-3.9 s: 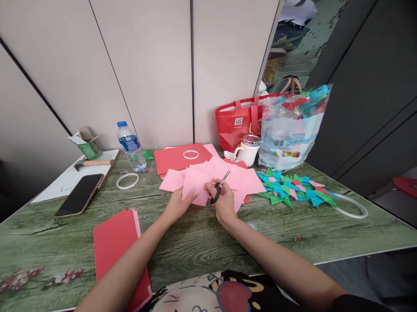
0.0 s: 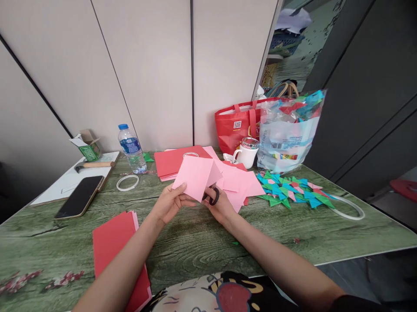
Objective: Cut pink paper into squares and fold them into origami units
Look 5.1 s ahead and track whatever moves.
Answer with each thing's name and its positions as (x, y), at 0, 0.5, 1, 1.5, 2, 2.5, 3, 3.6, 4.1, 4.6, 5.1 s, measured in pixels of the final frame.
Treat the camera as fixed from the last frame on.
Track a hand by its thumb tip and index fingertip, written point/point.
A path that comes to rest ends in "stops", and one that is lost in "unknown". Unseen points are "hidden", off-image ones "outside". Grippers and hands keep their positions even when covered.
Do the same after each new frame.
black-handled scissors: (212, 194) (221, 186) (220, 186) (221, 186) (196, 210) stops
creased pink paper sheet: (195, 178) (182, 170) (180, 169) (176, 171) (176, 175) (179, 178) stops
left hand: (188, 185)/(191, 184) (168, 174)/(171, 173) (187, 183)/(190, 182) (181, 180)/(178, 175) (185, 183)/(186, 182) (187, 187)/(189, 191) stops
right hand: (205, 187)/(207, 188) (211, 185)/(218, 182) (212, 185)/(216, 181) (211, 184)/(215, 178) (185, 219)/(183, 211) (185, 217)/(184, 210) (185, 218)/(182, 208) (185, 216)/(185, 211) (185, 215)/(187, 212) stops

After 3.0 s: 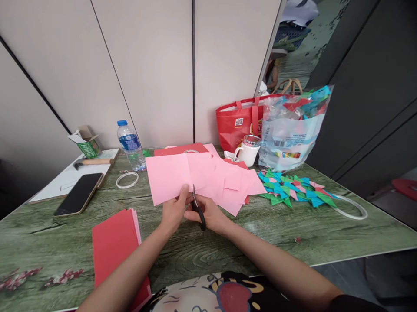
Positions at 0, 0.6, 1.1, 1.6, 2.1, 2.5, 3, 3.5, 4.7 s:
left hand: (187, 186)/(188, 188) (189, 185)/(190, 188) (187, 186)/(189, 189) (187, 186)/(188, 187) (187, 185)/(189, 188) (189, 188)/(189, 186) (191, 189)/(191, 189) (191, 189)/(192, 193) (186, 186)/(180, 179)
right hand: (185, 216)/(182, 207) (185, 215)/(185, 209) (185, 213)/(187, 210) (185, 212)/(188, 211) (185, 212)/(188, 211) (185, 212)/(190, 200) (186, 211)/(190, 200) (186, 210)/(191, 202) (189, 206)/(191, 199)

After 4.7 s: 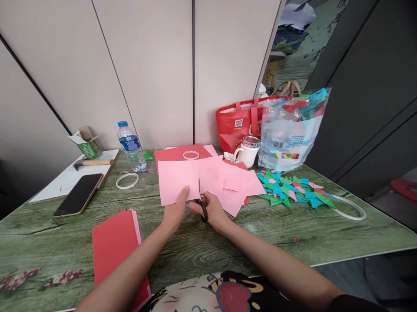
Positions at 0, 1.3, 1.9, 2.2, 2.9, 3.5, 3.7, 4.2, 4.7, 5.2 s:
black-handled scissors: (202, 203) (202, 202) (200, 203) (217, 185) (223, 188) (195, 207) (196, 207) (199, 205) stops
creased pink paper sheet: (185, 180) (180, 181) (164, 164) (185, 201) (192, 183) (166, 169) (171, 171) (175, 172) (180, 174) (180, 174)
left hand: (186, 187)/(180, 180) (186, 186)/(181, 180) (170, 176)/(170, 176) (187, 184)/(185, 184) (202, 199)/(197, 187) (167, 172)/(163, 166) (173, 175)/(169, 169) (186, 182)/(180, 175) (184, 183)/(180, 178) (184, 183)/(181, 179)
right hand: (189, 207)/(191, 199) (189, 205)/(193, 202) (190, 204)/(192, 202) (206, 184)/(208, 180) (212, 181)/(214, 181) (185, 215)/(183, 210) (187, 214)/(183, 208) (190, 209)/(187, 203) stops

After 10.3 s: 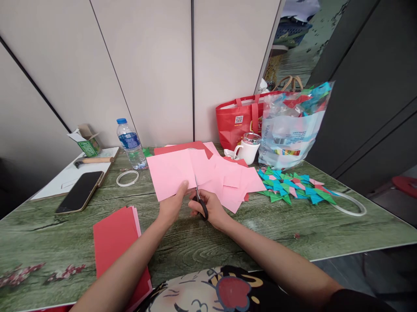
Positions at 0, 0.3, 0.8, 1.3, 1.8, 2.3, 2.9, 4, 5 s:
creased pink paper sheet: (177, 172) (179, 172) (185, 174) stops
left hand: (185, 182)/(178, 174) (186, 182)/(179, 174) (188, 183)/(180, 173) (189, 183)/(181, 174) (188, 184)/(182, 175) (190, 186)/(185, 177) (191, 186)/(185, 176) (191, 186)/(186, 178) (194, 186)/(190, 200)
right hand: (188, 205)/(192, 201) (188, 205)/(191, 199) (189, 204)/(192, 194) (189, 203)/(193, 196) (189, 202)/(194, 197) (190, 200)/(194, 193) (191, 200)/(194, 193) (191, 197)/(193, 196) (194, 197)/(194, 192)

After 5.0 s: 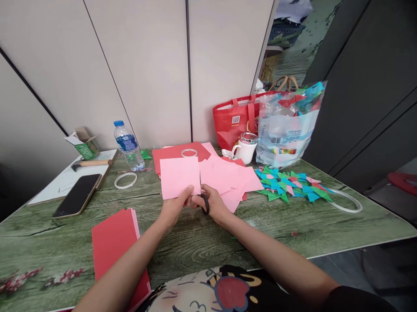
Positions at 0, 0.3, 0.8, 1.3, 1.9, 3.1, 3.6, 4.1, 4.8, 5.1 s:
black-handled scissors: (203, 196) (203, 196) (204, 196) (206, 190) (187, 232) stops
creased pink paper sheet: (180, 178) (181, 178) (182, 179) (165, 172) (178, 178) hidden hidden hidden hidden hidden
pile of pink paper squares: (225, 179) (225, 179) (225, 179) (225, 179) (225, 179) (200, 185) (201, 187) (198, 186) (199, 171) (215, 157)
left hand: (192, 187)/(188, 200) (193, 188)/(189, 202) (194, 188)/(191, 203) (182, 179)/(184, 191) (190, 187)/(188, 196) (195, 207)/(184, 184) (191, 204)/(184, 188) (195, 204)/(187, 188) (178, 179)/(165, 172) (169, 175)/(175, 171)
right hand: (191, 198)/(192, 193) (193, 196)/(192, 192) (193, 195)/(194, 196) (194, 195)/(198, 190) (196, 229)/(188, 214) (212, 171)/(215, 162) (234, 173)/(237, 172) (210, 177)/(214, 174) (212, 171)/(215, 164) (226, 163)/(225, 159)

